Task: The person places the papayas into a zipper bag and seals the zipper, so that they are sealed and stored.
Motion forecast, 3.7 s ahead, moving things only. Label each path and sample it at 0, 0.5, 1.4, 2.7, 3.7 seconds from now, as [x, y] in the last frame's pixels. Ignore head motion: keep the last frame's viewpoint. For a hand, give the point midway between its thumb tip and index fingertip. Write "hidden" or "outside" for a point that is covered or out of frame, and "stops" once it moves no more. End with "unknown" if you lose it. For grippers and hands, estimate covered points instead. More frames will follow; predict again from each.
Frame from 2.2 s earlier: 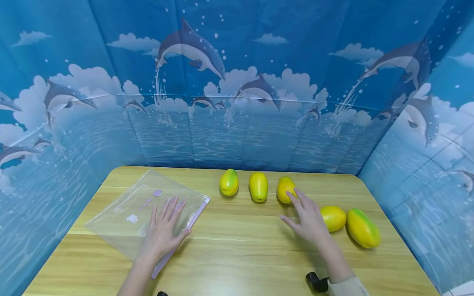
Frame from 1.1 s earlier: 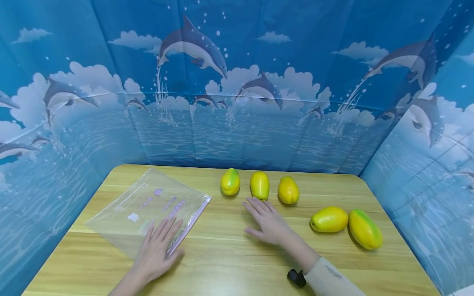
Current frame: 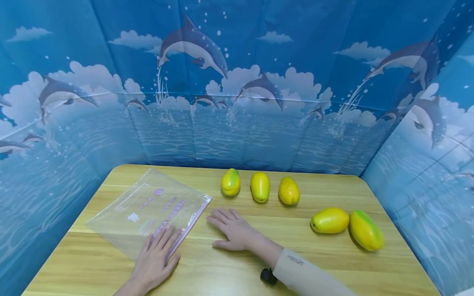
left hand: [188, 243] [186, 242] [185, 241] [179, 242] [173, 238]

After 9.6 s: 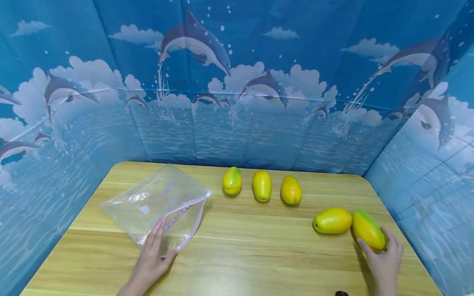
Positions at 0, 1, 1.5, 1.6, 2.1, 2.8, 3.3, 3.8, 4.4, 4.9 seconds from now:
yellow papaya with green patch: [369, 230] [370, 231] [374, 226] [373, 222] [341, 205] [286, 199] [254, 203] [230, 211] [208, 219] [200, 216]
right hand: [380, 234] [381, 233] [384, 227] [382, 224] [351, 210] [297, 204] [266, 206] [241, 214] [219, 219] [210, 216]

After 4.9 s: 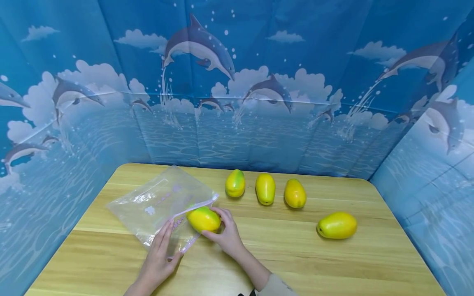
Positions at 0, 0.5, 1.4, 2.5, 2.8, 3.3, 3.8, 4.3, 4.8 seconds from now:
yellow papaya with green patch: [203, 220] [197, 220] [193, 217] [189, 212] stops
right hand: [213, 219] [207, 221] [207, 219] [204, 215] [205, 217] [230, 212] [282, 200] [338, 200] [358, 206]

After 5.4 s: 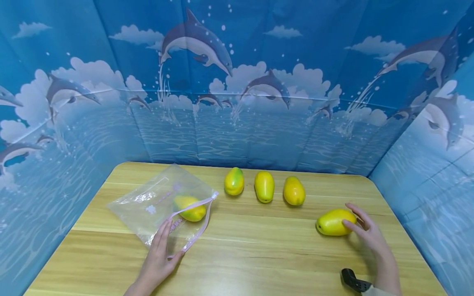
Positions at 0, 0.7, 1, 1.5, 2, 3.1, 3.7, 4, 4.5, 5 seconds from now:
yellow papaya: [336, 222] [335, 222] [335, 222] [334, 222] [333, 223] [306, 215] [275, 214] [259, 216] [234, 223] [221, 226]
right hand: [353, 211] [351, 216] [351, 217] [351, 217] [350, 219] [322, 215] [290, 214] [274, 216] [249, 223] [235, 225]

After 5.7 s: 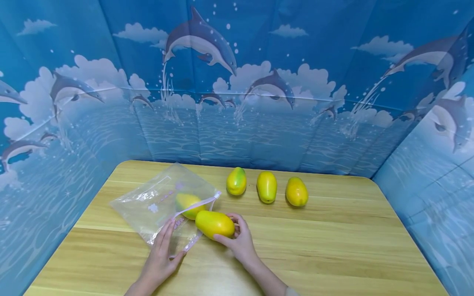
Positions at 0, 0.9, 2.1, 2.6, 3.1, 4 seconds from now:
yellow papaya: [215, 224] [201, 220] [192, 219] [190, 215] stops
right hand: [227, 224] [212, 220] [206, 222] [204, 219] [202, 215] [217, 213]

